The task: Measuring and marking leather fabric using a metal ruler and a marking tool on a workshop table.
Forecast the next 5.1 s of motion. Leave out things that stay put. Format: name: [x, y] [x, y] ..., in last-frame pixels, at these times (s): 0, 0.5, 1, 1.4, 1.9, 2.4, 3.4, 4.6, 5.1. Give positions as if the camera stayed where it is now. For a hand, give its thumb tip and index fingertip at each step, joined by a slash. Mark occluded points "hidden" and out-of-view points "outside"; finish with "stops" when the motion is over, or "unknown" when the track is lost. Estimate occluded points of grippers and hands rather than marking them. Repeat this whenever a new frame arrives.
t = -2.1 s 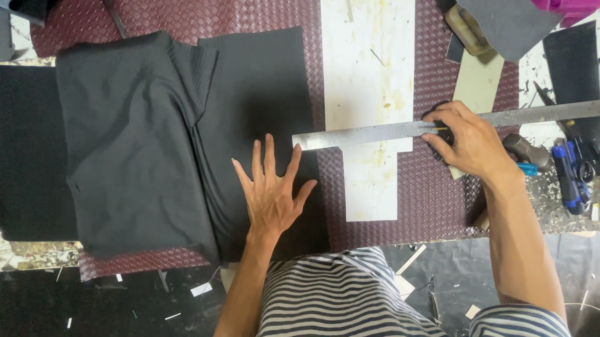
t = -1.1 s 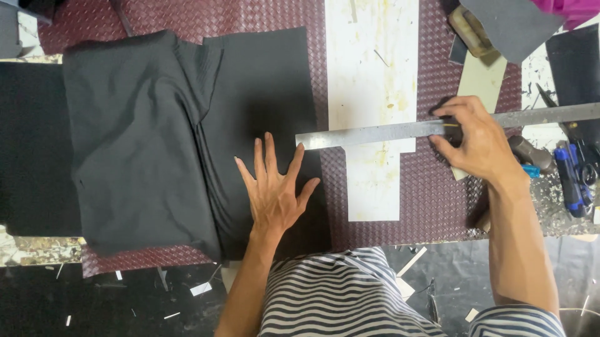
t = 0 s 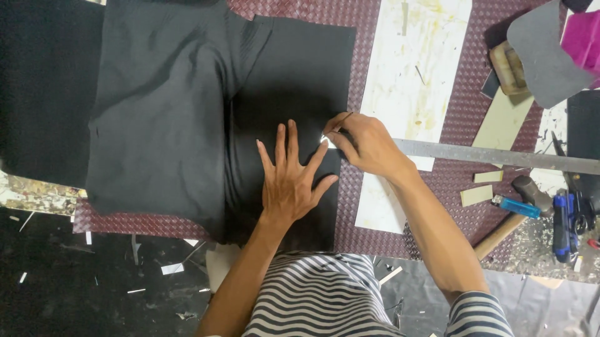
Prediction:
long metal ruler: [493, 156] [493, 156] [493, 156] [493, 156] [493, 156] [493, 156] [490, 160] [491, 121] [496, 113]
thin brass marking tool: [342, 120] [339, 122] [337, 122] [337, 123] [422, 142] [440, 215] [449, 149] [450, 94] [444, 127]
left hand: [339, 175]/[326, 142] [339, 175]/[326, 142] [339, 176]/[326, 141] [339, 175]/[326, 142] [340, 177]/[326, 143] [326, 183]/[303, 138] [341, 232]/[327, 195] [339, 231]/[328, 194] [332, 221]/[324, 187]
right hand: [327, 135]/[331, 131] [324, 137]/[331, 135] [324, 136]/[330, 135] [324, 137]/[331, 136] [405, 142]/[388, 144] [439, 211]/[415, 205] [440, 167]/[445, 145] [446, 102]/[449, 97] [435, 137]/[447, 126]

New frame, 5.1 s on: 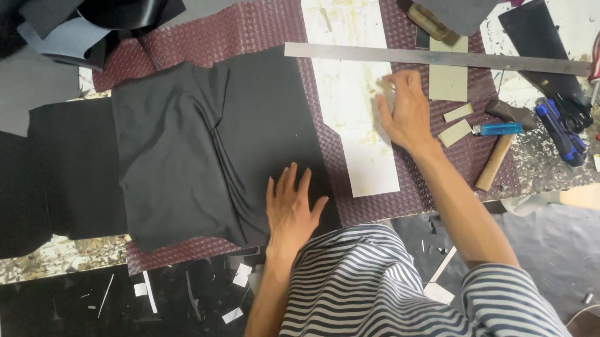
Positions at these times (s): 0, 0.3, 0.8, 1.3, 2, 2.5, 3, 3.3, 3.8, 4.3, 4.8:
thin brass marking tool: [385, 82] [389, 124] hidden hidden hidden [313, 201] [322, 192] [313, 194] [339, 165] [333, 167] [327, 169]
large black fabric piece: [221, 152] [221, 152] [218, 148] [217, 150] [205, 165] [199, 168] [200, 165] stops
left hand: [324, 196]/[307, 169] [318, 158]/[299, 121] [332, 185]/[310, 122] [307, 159]/[308, 149] [260, 203]/[250, 184] [248, 220]/[266, 204] [229, 215]/[239, 204] [223, 215]/[232, 203] [210, 204]/[189, 189] [225, 212]/[204, 189] [197, 204]/[171, 187]
right hand: [382, 94]/[387, 81] [398, 128]/[392, 121] [412, 122]/[408, 117] [369, 152]/[375, 137] [309, 186]/[308, 177] [287, 215]/[282, 205] [292, 202]/[288, 204] [285, 196]/[275, 193] [295, 163]/[296, 156] [264, 198]/[256, 174] [293, 170]/[291, 162]

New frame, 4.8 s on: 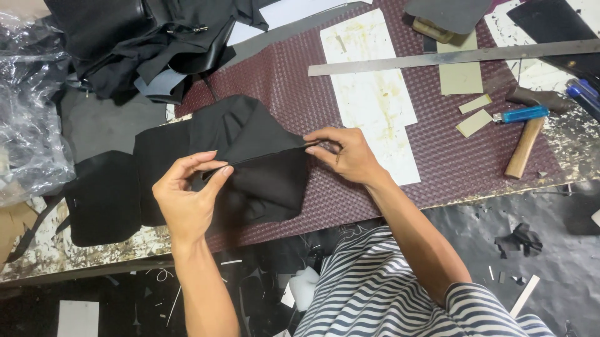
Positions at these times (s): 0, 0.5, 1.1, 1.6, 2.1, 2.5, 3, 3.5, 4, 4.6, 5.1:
thin brass marking tool: [336, 148] [339, 140] [343, 140] [347, 139] [345, 142] [346, 147] [338, 150] [326, 156] [329, 157] [331, 154] [365, 141]
left hand: [232, 168]/[215, 153] [218, 171]/[197, 156] [210, 171]/[185, 157] [201, 173]/[175, 158] [194, 169]/[169, 156] [196, 170]/[169, 157] [194, 168]/[174, 161] [270, 159]/[264, 141] [289, 157]/[287, 160] [295, 161]/[291, 157] [249, 182]/[248, 179]
right hand: [308, 150]/[305, 143] [306, 142]/[307, 135] [308, 136]/[308, 124] [310, 137]/[314, 117] [310, 140]/[315, 112] [311, 139]/[317, 115] [309, 139]/[305, 135] [298, 148]/[309, 138] [304, 157]/[307, 137] [301, 151]/[312, 131] [329, 130]/[345, 115]

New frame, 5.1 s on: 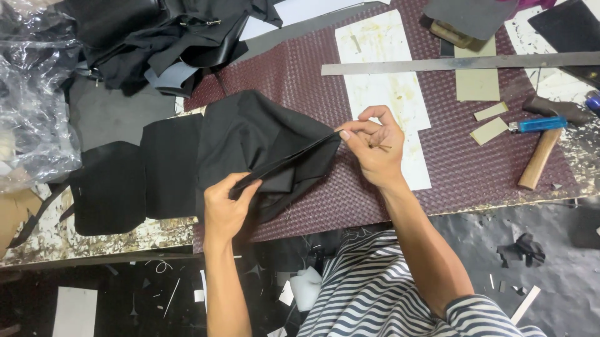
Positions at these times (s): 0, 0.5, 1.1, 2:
thin brass marking tool: [379, 146] [387, 143] [373, 154] [344, 177]
large black fabric piece: [261, 157] [252, 161] [230, 168] [235, 166]
left hand: [258, 182]/[257, 179] [241, 164]/[240, 158] [288, 159]/[291, 159] [305, 165]/[307, 161]
right hand: [342, 133]/[359, 118] [353, 131]/[370, 120] [380, 132]/[369, 135] [323, 170]/[327, 173]

